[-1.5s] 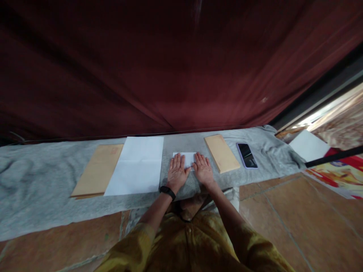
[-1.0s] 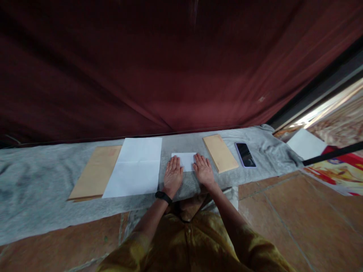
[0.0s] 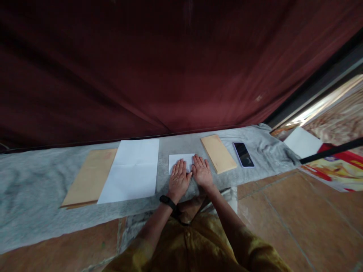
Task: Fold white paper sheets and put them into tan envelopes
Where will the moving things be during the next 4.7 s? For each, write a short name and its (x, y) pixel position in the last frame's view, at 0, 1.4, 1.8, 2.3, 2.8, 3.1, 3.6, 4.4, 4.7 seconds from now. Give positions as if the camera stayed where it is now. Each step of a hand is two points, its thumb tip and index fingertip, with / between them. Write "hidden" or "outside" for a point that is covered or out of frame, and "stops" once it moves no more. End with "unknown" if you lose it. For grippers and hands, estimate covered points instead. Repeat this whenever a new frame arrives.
left hand: (189, 174)/(185, 163) (183, 180)/(179, 168) (189, 183)/(188, 169) (178, 171)/(182, 168) (176, 169)/(175, 169) (175, 166)/(172, 160) (175, 163)/(171, 154) (178, 167)/(177, 159) (191, 182)/(187, 169)
right hand: (193, 167)/(193, 158) (195, 161)/(194, 164) (194, 167)/(194, 170) (199, 165)/(197, 164) (197, 167)/(196, 166) (197, 162)/(197, 158) stops

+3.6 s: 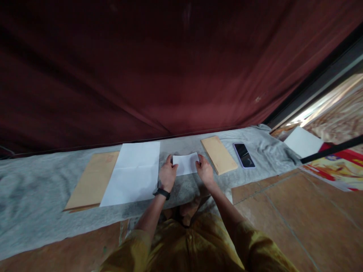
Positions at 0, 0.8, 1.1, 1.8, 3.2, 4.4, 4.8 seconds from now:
left hand: (177, 165)/(172, 156) (180, 169)/(179, 161) (192, 184)/(188, 170) (186, 185)/(181, 172) (186, 171)/(178, 160) unknown
right hand: (198, 163)/(198, 156) (199, 164)/(198, 158) (199, 164)/(199, 157) (189, 173)/(188, 163) (193, 172)/(194, 163) (193, 168)/(197, 158) (198, 171)/(202, 162)

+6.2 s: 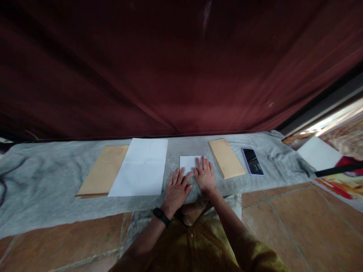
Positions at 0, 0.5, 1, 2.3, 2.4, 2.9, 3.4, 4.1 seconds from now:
left hand: (190, 186)/(191, 174) (189, 189)/(184, 174) (188, 190)/(181, 175) (195, 188)/(193, 175) (195, 188)/(194, 175) (195, 188)/(193, 175) (194, 188)/(191, 174) (189, 171)/(185, 160)
right hand: (194, 170)/(197, 159) (191, 174)/(198, 160) (194, 173)/(198, 160) (206, 171)/(205, 163) (208, 172)/(205, 163) (201, 175)/(198, 166) (196, 182)/(193, 172) unknown

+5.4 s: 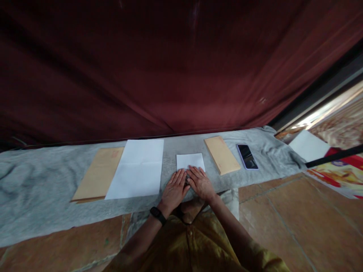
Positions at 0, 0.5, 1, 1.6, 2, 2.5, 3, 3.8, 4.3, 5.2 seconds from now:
left hand: (188, 186)/(187, 174) (186, 186)/(182, 173) (185, 186)/(182, 173) (186, 187)/(182, 173) (185, 186)/(182, 173) (190, 171)/(187, 160) (190, 167)/(184, 156) (186, 168)/(179, 158) (186, 168)/(179, 157) (181, 168)/(178, 158)
right hand: (189, 180)/(186, 171) (199, 175)/(198, 166) (184, 169)/(181, 162) (192, 166)/(194, 157) (197, 166)/(199, 157) (198, 167)/(200, 157) (198, 167)/(200, 157) (200, 164)/(202, 157) (202, 161)/(202, 156) (203, 155)/(201, 156)

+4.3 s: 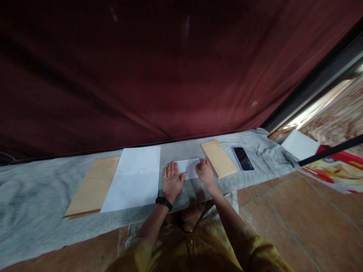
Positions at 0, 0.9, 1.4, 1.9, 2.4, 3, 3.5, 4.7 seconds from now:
folded white paper sheet: (188, 168) (189, 164) (190, 160) stops
left hand: (184, 174)/(176, 164) (179, 174)/(175, 164) (183, 176)/(183, 166) (186, 177)/(185, 168) (186, 178)/(186, 168) (184, 178)/(180, 167) (186, 180)/(183, 169) (185, 181)/(182, 171)
right hand: (199, 166)/(199, 161) (200, 160)/(199, 161) (200, 156)/(199, 159) (200, 159)/(200, 152) (189, 167)/(188, 160) (198, 167)/(198, 159) (198, 167)/(198, 159) (178, 166)/(176, 161)

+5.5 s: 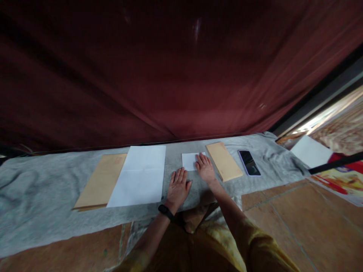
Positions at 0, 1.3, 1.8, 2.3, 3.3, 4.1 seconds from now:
tan envelope: (101, 180) (101, 181) (93, 184) (131, 178) (163, 190) (163, 192)
left hand: (189, 182)/(187, 172) (98, 195)/(77, 194) (71, 199)/(65, 205) (146, 192)/(140, 191) (191, 209)/(190, 211) (178, 207)/(179, 176)
right hand: (197, 163)/(197, 156) (195, 169)/(199, 159) (196, 169)/(199, 159) (199, 168)/(198, 160) (187, 186)/(185, 189) (186, 188)/(184, 189)

